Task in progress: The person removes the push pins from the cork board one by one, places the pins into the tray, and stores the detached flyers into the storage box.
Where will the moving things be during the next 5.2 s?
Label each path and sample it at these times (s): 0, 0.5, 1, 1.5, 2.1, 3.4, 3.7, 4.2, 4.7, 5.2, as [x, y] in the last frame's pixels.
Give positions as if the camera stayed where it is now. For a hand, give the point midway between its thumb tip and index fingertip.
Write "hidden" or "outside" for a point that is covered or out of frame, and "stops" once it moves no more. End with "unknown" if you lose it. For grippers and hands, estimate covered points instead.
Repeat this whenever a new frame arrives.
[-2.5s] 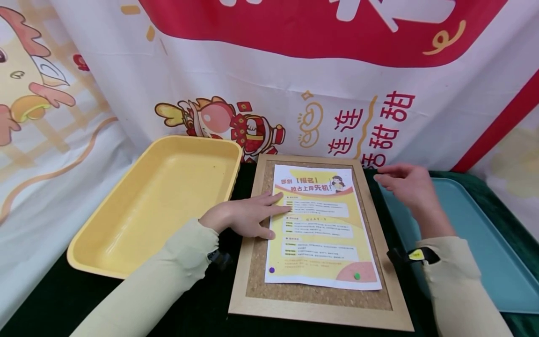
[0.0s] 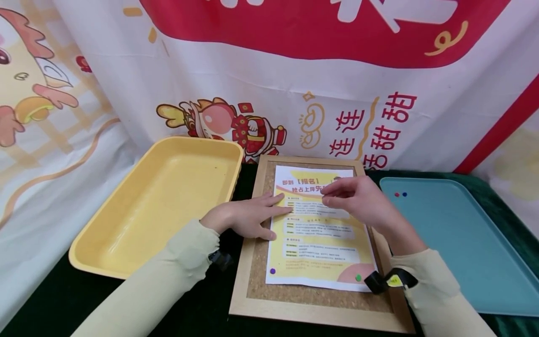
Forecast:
right hand: [317, 197] [298, 212] [281, 235] [271, 257] [268, 267] [269, 271] [270, 270] [272, 273] [283, 251] [297, 227]

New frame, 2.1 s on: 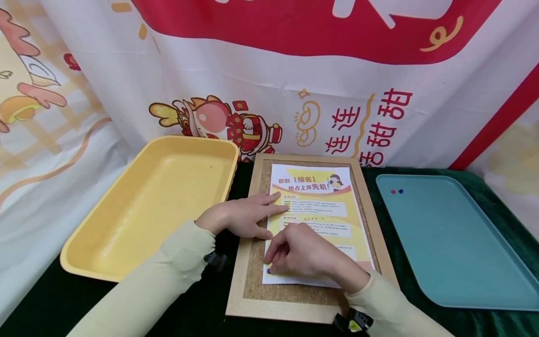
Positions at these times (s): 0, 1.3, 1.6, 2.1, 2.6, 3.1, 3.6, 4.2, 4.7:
purple push pin: [269, 271] hidden hidden hidden hidden hidden hidden [346, 188] [359, 183]
right hand: [265, 268] [266, 271] [267, 270] [269, 274] [280, 251] [294, 227] [319, 203] [341, 188] [353, 180]

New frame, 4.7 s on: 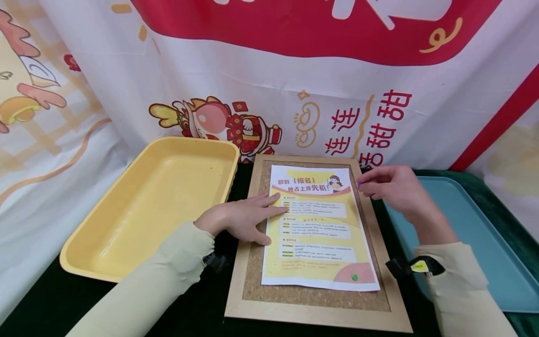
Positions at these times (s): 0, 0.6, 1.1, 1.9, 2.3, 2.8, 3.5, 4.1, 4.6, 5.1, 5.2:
purple push pin: [359, 184] [368, 185] [381, 182] hidden hidden hidden [404, 204] stops
right hand: [352, 181] [362, 180] [376, 177] [391, 183] [395, 189] [399, 192] stops

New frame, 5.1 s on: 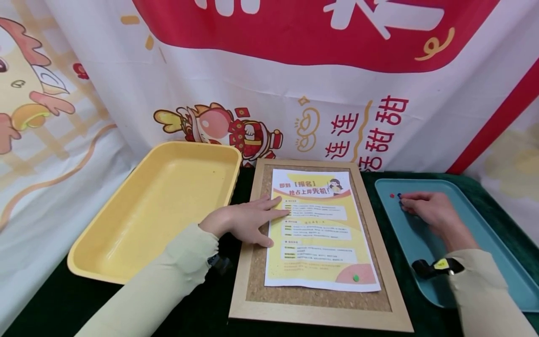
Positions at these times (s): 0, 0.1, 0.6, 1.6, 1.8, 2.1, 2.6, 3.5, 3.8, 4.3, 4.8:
right hand: [398, 197] [398, 197] [383, 200] [360, 236] [356, 241] [354, 247] [350, 258] [349, 273] [349, 275] stops

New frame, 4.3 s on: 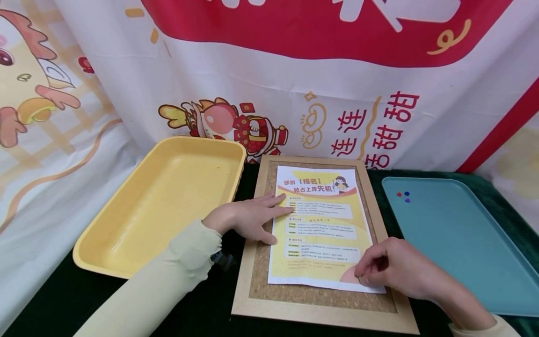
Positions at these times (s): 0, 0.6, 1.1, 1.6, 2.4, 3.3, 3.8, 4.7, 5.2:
green push pin: [360, 279] hidden hidden hidden hidden [369, 252] [372, 248] [384, 233] [396, 217]
right hand: [354, 277] [354, 278] [354, 279] [356, 280] [355, 273] [361, 250] [364, 247] [377, 230] [390, 211]

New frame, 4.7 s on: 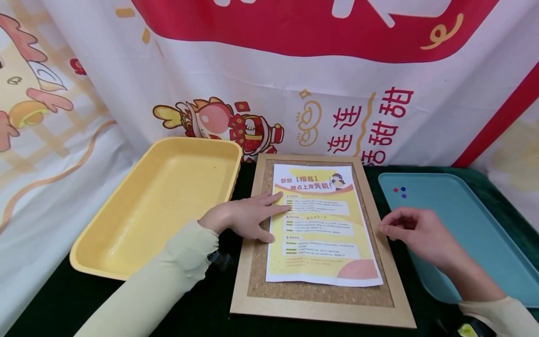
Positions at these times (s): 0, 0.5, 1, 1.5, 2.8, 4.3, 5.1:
green push pin: [381, 228] [393, 212] [409, 201] hidden hidden hidden hidden
right hand: [374, 226] [386, 207] [404, 197] [410, 195] [409, 199] [347, 176] [348, 180]

